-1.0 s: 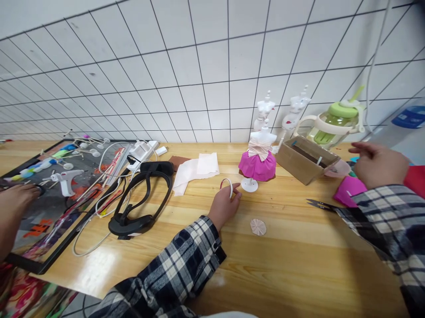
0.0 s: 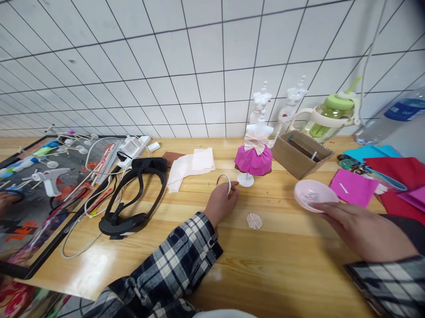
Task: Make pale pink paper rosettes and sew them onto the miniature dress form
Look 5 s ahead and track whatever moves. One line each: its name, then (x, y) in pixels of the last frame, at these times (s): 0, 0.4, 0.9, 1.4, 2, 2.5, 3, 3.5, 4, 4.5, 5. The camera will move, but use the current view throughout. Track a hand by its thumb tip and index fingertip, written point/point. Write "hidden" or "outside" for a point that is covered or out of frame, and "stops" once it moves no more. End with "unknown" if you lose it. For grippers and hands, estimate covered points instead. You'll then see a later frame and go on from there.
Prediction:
small cardboard box: (301, 154) (301, 154) (305, 158) (314, 160) (314, 167) stops
small pink dish: (289, 172) (273, 176) (278, 175) stops
thin white tape roll: (224, 184) (224, 184) (224, 184) (214, 188) (232, 209) (225, 195) (247, 207) (254, 219) (239, 211) (235, 211) (235, 210)
left hand: (236, 191)/(238, 183) (235, 191)/(237, 186) (235, 191)/(237, 190) (234, 193)/(236, 192) (229, 212)/(234, 213) (222, 197)/(218, 194) (242, 213)/(232, 206) (248, 228)/(248, 222) (241, 224)/(245, 225) stops

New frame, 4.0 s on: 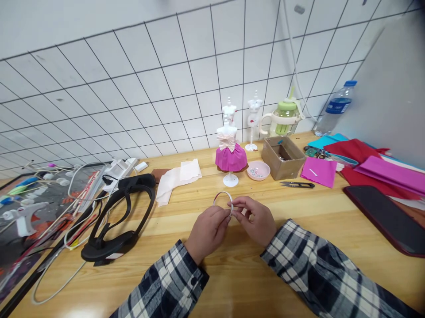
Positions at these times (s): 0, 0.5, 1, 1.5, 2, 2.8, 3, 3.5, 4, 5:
thin white tape roll: (223, 203) (220, 205) (219, 204) (221, 205) (213, 199) stops
left hand: (228, 218)/(233, 219) (230, 219)/(234, 221) (228, 217)/(232, 220) (224, 213)/(226, 219) (209, 197)/(214, 206) (227, 211)/(231, 213) (234, 215)/(232, 221) (226, 211)/(235, 211) (226, 213)/(236, 211) (226, 214)/(234, 216)
right hand: (234, 211)/(231, 205) (232, 215)/(233, 212) (234, 210)/(230, 206) (234, 211)/(235, 215) (235, 211)/(237, 215) (235, 210)/(235, 212) (234, 212)/(234, 213) (238, 208)/(236, 206) (237, 209)/(234, 210) (232, 215)/(227, 213)

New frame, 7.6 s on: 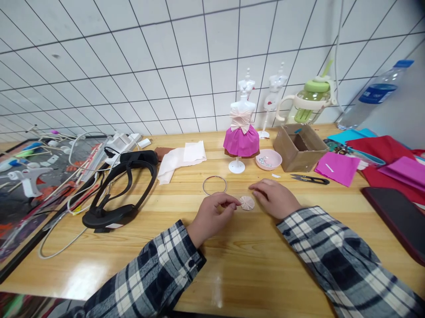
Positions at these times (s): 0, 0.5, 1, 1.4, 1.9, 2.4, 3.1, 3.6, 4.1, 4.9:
pale pink paper rosette: (247, 203) (246, 208) (244, 210) (245, 210) (244, 210) (244, 208) (240, 217) (240, 214) (240, 207) (241, 205)
left hand: (233, 205)/(241, 206) (237, 205)/(242, 208) (238, 203)/(243, 206) (239, 205)/(247, 205) (236, 207)/(243, 206) (230, 197)/(236, 195) (230, 197)/(237, 195) (234, 199)/(238, 194) (235, 198)/(241, 213) (240, 212)/(244, 206)
right hand: (255, 193)/(249, 190) (245, 198)/(241, 198) (243, 202)/(241, 203) (244, 203)/(241, 203) (245, 204)/(246, 207) (248, 203)/(252, 172) (244, 212)/(237, 183) (244, 211)/(239, 179) (251, 209)/(242, 194) (246, 203)/(248, 182)

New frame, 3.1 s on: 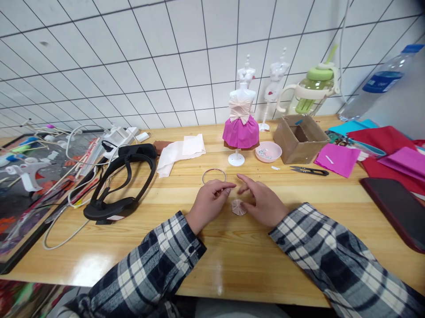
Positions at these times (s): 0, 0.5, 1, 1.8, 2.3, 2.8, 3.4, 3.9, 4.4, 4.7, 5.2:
pale pink paper rosette: (238, 208) (238, 204) (238, 197) (240, 196) (238, 196) (236, 196) (233, 195) (236, 195) (237, 200) (237, 205) (238, 194)
left hand: (229, 189)/(236, 187) (233, 190)/(237, 186) (234, 189)/(240, 204) (239, 202)/(243, 197) (239, 196)/(238, 202) (239, 195)/(238, 201) (236, 194)/(237, 198) (236, 195)/(236, 201) (240, 200)/(239, 205) (241, 204)/(240, 208) (235, 197)/(236, 183)
right hand: (243, 204)/(236, 175) (243, 203)/(238, 171) (250, 199)/(240, 185) (245, 194)/(247, 174) (246, 192)/(245, 182) (246, 196)/(237, 194) (247, 201)/(233, 194) (253, 193)/(242, 189) (247, 201)/(239, 199) (245, 203)/(242, 203) (246, 195)/(246, 193)

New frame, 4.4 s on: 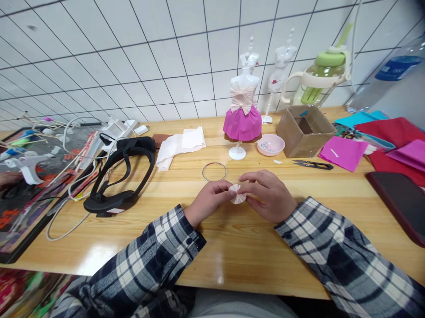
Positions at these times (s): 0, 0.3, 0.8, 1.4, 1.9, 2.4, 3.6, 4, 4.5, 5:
pale pink paper rosette: (237, 193) (237, 198) (239, 188) (239, 188) (253, 171) (255, 173) (281, 110) (276, 115) (259, 122) (258, 122)
miniature dress form with magenta skirt: (242, 117) (242, 117) (242, 117) (242, 117) (239, 118) (235, 120) (240, 119) (245, 121) (257, 123) (256, 124)
left hand: (240, 193)/(239, 198) (242, 197)/(240, 202) (236, 190)/(236, 177) (237, 187)/(236, 190) (237, 157)/(230, 147) (235, 148)/(233, 149) (237, 155)/(239, 164) (240, 157)/(240, 169) (246, 160)/(246, 165) (243, 160)/(243, 158)
right hand: (247, 195)/(239, 192) (245, 197)/(242, 197) (246, 188)/(246, 187) (241, 189)/(241, 181) (259, 171)/(259, 166) (261, 174)/(260, 163) (288, 111)/(292, 102) (284, 112)/(283, 106) (267, 123)/(273, 113) (267, 123)/(278, 114)

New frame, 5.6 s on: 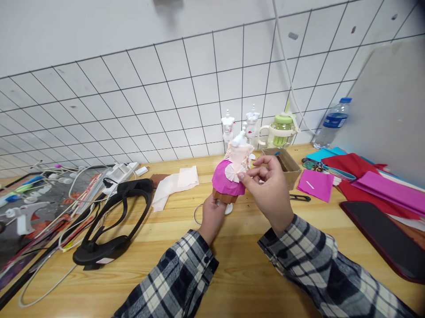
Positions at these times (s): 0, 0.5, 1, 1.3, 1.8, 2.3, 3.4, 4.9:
pale pink paper rosette: (235, 171) (233, 172) (233, 174) (234, 174) (232, 174) (226, 172) (229, 167) (246, 173)
miniature dress form with magenta skirt: (232, 170) (229, 169) (230, 170) (230, 170) (229, 169) (225, 168) (229, 165) (242, 172)
right hand: (239, 175)/(253, 166) (238, 175)/(253, 168) (238, 175)/(252, 170) (240, 177)/(252, 170) (237, 186)/(231, 176) (237, 187)/(233, 171) (241, 177)/(238, 165) (255, 168)/(250, 162)

